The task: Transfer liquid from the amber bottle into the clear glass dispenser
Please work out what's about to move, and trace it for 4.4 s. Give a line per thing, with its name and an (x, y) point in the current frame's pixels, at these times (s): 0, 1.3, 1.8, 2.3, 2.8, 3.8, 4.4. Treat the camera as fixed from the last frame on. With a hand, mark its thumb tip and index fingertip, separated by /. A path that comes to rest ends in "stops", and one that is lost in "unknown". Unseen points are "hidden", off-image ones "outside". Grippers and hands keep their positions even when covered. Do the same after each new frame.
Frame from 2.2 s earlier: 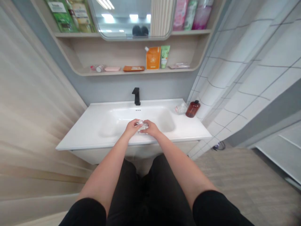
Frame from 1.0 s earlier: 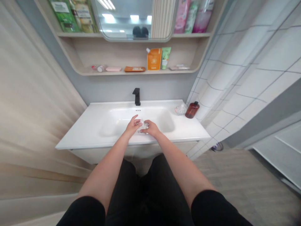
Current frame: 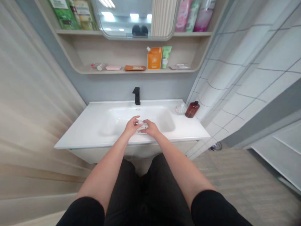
clear glass dispenser bottle: (142, 127) (185, 120) stops
amber bottle: (192, 110) (192, 110) (192, 109) (195, 103) (148, 129) (142, 124) (141, 126)
black bottle cap: (196, 103) (196, 103) (196, 103) (206, 96) (148, 121) (138, 119) (136, 122)
white dispenser pump: (141, 122) (188, 115) stops
left hand: (142, 125)/(140, 117) (140, 123)/(140, 120) (140, 123)/(139, 120) (140, 123)/(139, 120) (135, 126)/(136, 128) (140, 120)/(140, 117) (138, 121)/(136, 121)
right hand: (139, 132)/(142, 123) (193, 113)/(198, 114) (191, 107)/(196, 103) (193, 103)/(201, 97) (145, 130)/(149, 120) (139, 130)/(141, 120) (140, 133)/(140, 122)

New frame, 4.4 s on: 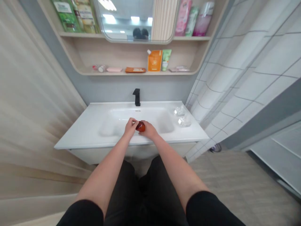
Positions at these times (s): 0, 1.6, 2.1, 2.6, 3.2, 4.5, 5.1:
clear glass dispenser bottle: (184, 122) (184, 122) (184, 122) (184, 122) hidden (184, 122) (154, 125)
amber bottle: (141, 127) (140, 128) (141, 126) (141, 126) (188, 123) (199, 126) (199, 126)
black bottle cap: (136, 123) (134, 123) (121, 124) (79, 131) (85, 130) stops
white dispenser pump: (187, 117) (187, 117) (187, 117) (187, 117) hidden hidden (157, 117)
left hand: (138, 122)/(136, 122) (136, 120)/(135, 125) (117, 118)/(120, 122) (85, 129)/(81, 131) (87, 131)/(86, 128) (86, 131)/(86, 128) (100, 134)/(98, 123)
right hand: (139, 134)/(140, 123) (139, 134)/(139, 124) (139, 134)/(141, 123) (139, 132)/(141, 123) (180, 122)/(189, 118) (181, 117)/(186, 115) (156, 120)/(157, 117)

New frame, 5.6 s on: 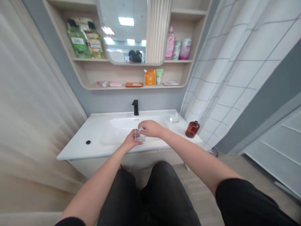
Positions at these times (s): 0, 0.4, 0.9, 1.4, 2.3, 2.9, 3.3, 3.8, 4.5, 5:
white dispenser pump: (141, 129) (140, 129) (140, 130) (140, 130) (139, 130) (139, 131) (139, 130) (135, 127) (117, 125) (76, 139)
left hand: (143, 142)/(139, 132) (142, 140)/(138, 131) (140, 131)/(141, 128) (141, 132)/(141, 130) (144, 135)/(139, 130) (144, 136)/(139, 130) (143, 133)/(140, 129) (139, 128)/(138, 125) (120, 125)/(116, 124) (80, 140)/(76, 139)
right hand: (140, 132)/(138, 128) (137, 138)/(139, 129) (139, 139)/(141, 131) stops

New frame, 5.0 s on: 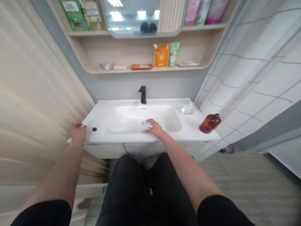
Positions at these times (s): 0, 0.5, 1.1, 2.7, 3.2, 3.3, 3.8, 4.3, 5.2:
clear glass dispenser bottle: (146, 126) (146, 126) (146, 125) hidden (137, 119) stops
amber bottle: (210, 124) (210, 124) (210, 124) (204, 121) (153, 121) (151, 123) stops
white dispenser pump: (84, 126) (86, 127) (90, 127) stops
right hand: (144, 132)/(146, 122) (143, 132)/(146, 122) (144, 131)/(146, 120) (194, 122)/(207, 117) (151, 128)/(153, 118) (149, 130)/(151, 120) stops

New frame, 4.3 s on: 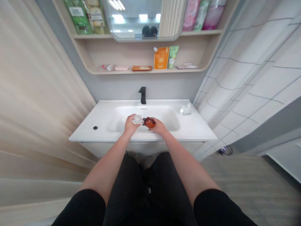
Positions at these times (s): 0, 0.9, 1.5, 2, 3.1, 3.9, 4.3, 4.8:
clear glass dispenser bottle: (138, 120) (138, 120) (139, 121) (139, 121) (140, 118) (142, 116) stops
left hand: (140, 124)/(136, 115) (138, 125)/(138, 114) (137, 125)/(139, 115) (137, 124)/(140, 115) (137, 121)/(141, 112) (137, 118)/(143, 110) (137, 117)/(143, 109) (137, 115)/(145, 108)

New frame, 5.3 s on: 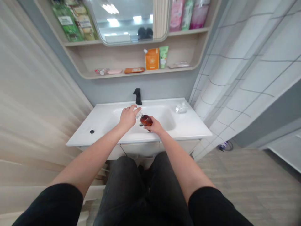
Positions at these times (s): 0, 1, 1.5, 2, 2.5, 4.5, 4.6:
clear glass dispenser bottle: (138, 114) (140, 113) (141, 110) (144, 106) (146, 105) (124, 121) (126, 121)
left hand: (133, 116)/(141, 108) (136, 114)/(144, 109) (140, 113)/(148, 109) (144, 110)/(150, 109) (146, 110)/(153, 109) (128, 123)/(123, 121) (130, 124)/(124, 122)
right hand: (144, 128)/(146, 118) (144, 128)/(147, 117) (144, 127)/(147, 117) (144, 126)/(148, 116) (144, 125)/(148, 115) (146, 123)/(152, 114) (146, 122)/(153, 114)

